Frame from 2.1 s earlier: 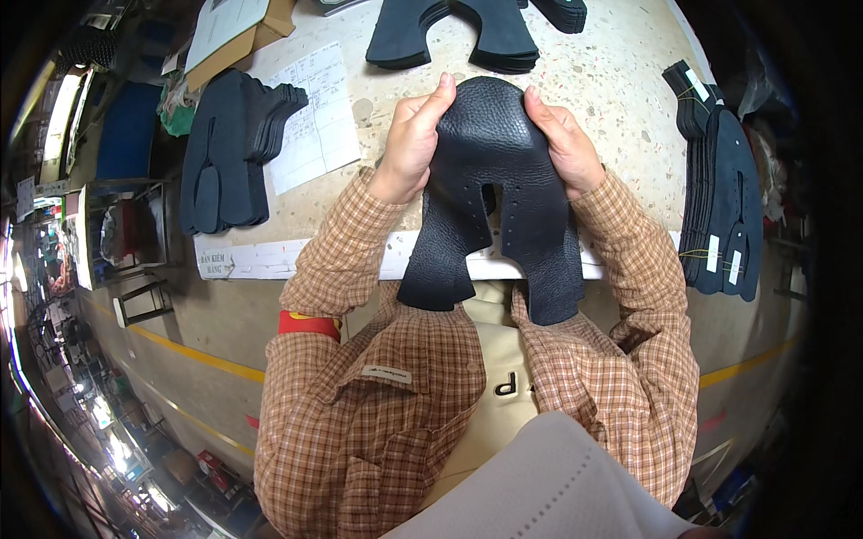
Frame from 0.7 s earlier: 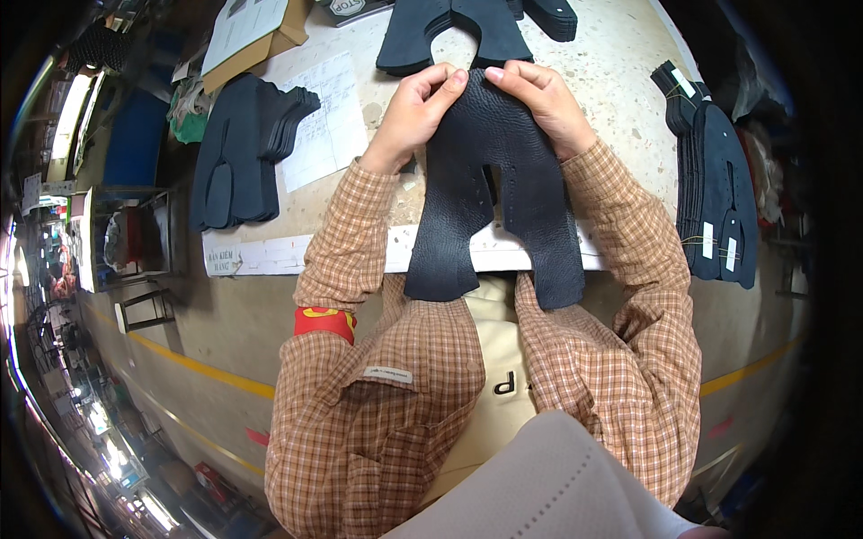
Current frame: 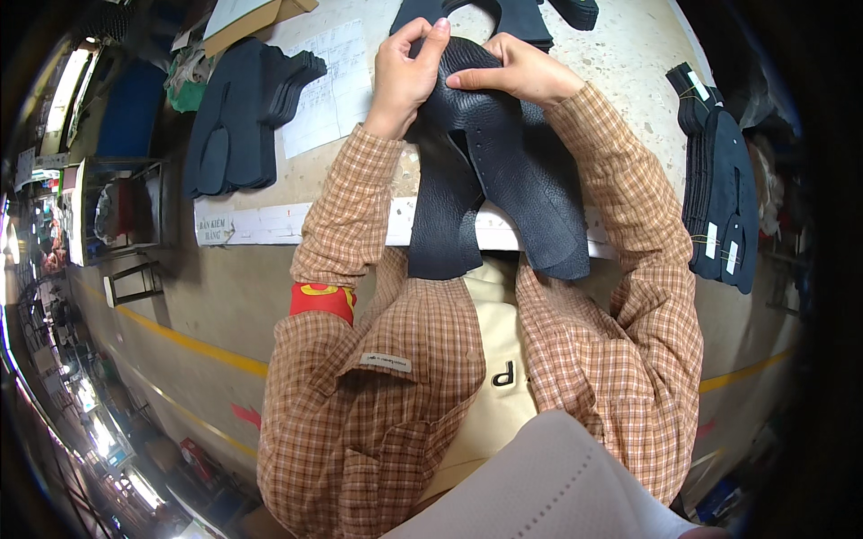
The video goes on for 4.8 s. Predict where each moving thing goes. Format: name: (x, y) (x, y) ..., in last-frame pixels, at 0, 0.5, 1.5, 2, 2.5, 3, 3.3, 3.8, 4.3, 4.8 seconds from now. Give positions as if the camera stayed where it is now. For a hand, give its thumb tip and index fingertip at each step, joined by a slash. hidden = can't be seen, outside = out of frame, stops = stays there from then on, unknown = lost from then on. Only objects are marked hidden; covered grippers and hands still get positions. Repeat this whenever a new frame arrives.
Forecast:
black leather shoe upper: (475, 116) (469, 116) (486, 119) (486, 120) (487, 125) (485, 126) (483, 128) (485, 127) (491, 128) (549, 125)
left hand: (447, 25)/(442, 52) (425, 25)/(416, 49) (463, 41)/(460, 55) (479, 63)/(488, 59) (484, 109)/(480, 97) (459, 177)/(457, 172) (446, 221)/(453, 219) (429, 286)/(437, 283) (420, 238)/(422, 192) (442, 195)/(434, 140)
right hand: (451, 87)/(466, 92) (485, 171)/(536, 148) (572, 314)/(575, 312) (507, 44)/(500, 37) (481, 48)/(490, 52) (485, 52)/(494, 67) (485, 49)/(496, 68) (483, 50)/(496, 68) (541, 151)/(540, 102) (593, 179)/(598, 138)

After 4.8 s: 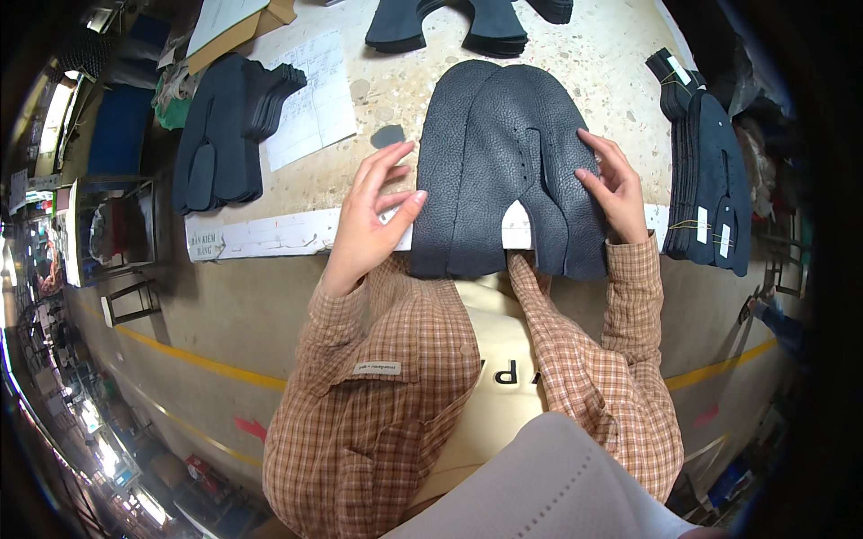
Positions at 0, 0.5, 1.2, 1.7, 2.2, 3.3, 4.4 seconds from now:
black leather shoe upper: (529, 121) (531, 121) (475, 108) (363, 159) (363, 159) (414, 119) (415, 123)
black leather shoe upper: (448, 135) (475, 118) (479, 104) (449, 130) (452, 132) (414, 116) (415, 120)
left hand: (424, 198)/(413, 144) (477, 196)/(465, 131) (411, 139)/(416, 116) (342, 203)/(326, 181) (430, 226)/(402, 180) (367, 229)/(355, 187) (402, 98)/(388, 82)
right hand: (577, 172)/(580, 131) (546, 148)/(531, 119) (539, 149)/(509, 104) (528, 148)/(528, 104) (530, 175)/(512, 134) (487, 166)/(476, 126) (492, 67)/(476, 53)

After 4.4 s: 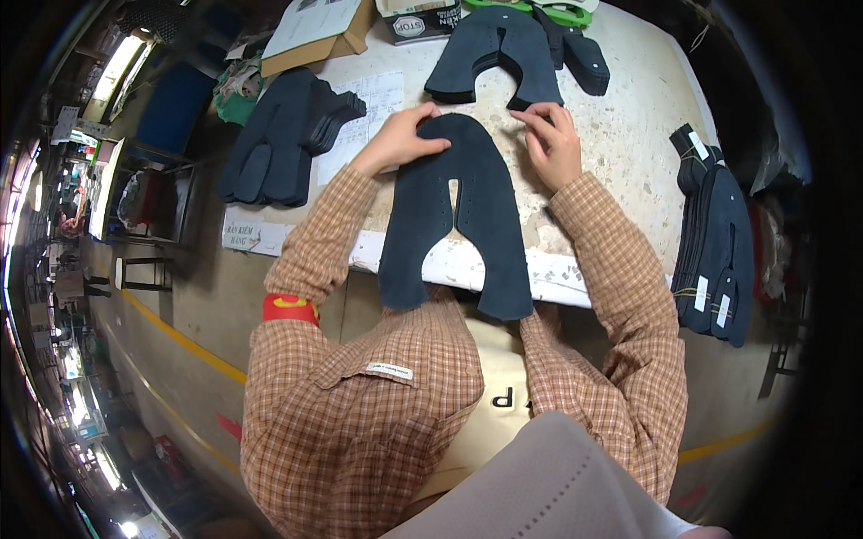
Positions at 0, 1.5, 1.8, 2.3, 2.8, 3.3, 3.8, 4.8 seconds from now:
black leather shoe upper: (454, 170) (276, 127) (282, 129) (274, 131) stops
black leather shoe upper: (454, 167) (277, 125) (284, 127) (274, 133) stops
left hand: (447, 145)/(437, 128) (272, 82)/(263, 77) (276, 79)/(267, 86) (251, 109)/(253, 118) (239, 145)/(239, 134) (228, 164)/(224, 162) (233, 168)/(218, 165) (295, 174)/(283, 166)
right hand: (530, 130)/(517, 115) (532, 135)/(520, 126) (529, 140)/(517, 129) stops

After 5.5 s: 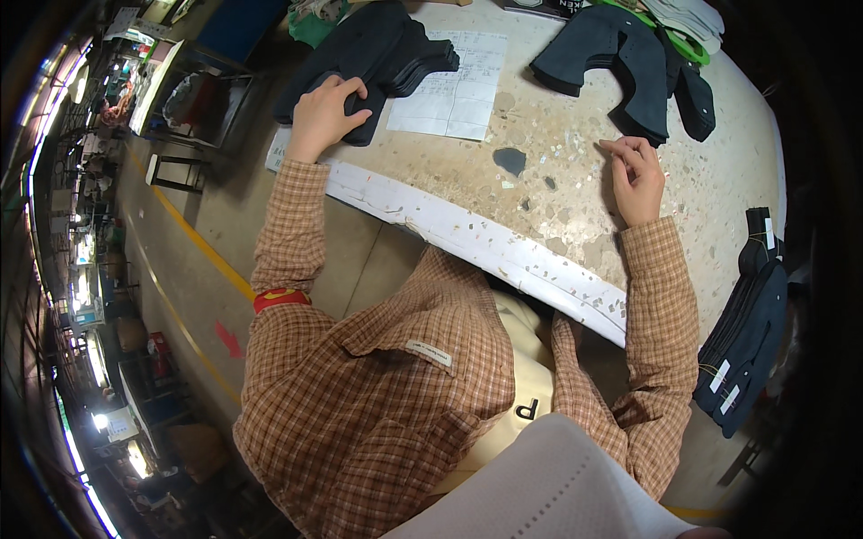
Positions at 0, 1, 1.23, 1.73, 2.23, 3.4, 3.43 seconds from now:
left hand: (365, 112)/(358, 96) (366, 117)/(359, 100) (362, 114)/(361, 100) (368, 118)/(362, 104) (362, 116)/(362, 103) (371, 122)/(370, 107) (372, 123)/(372, 108)

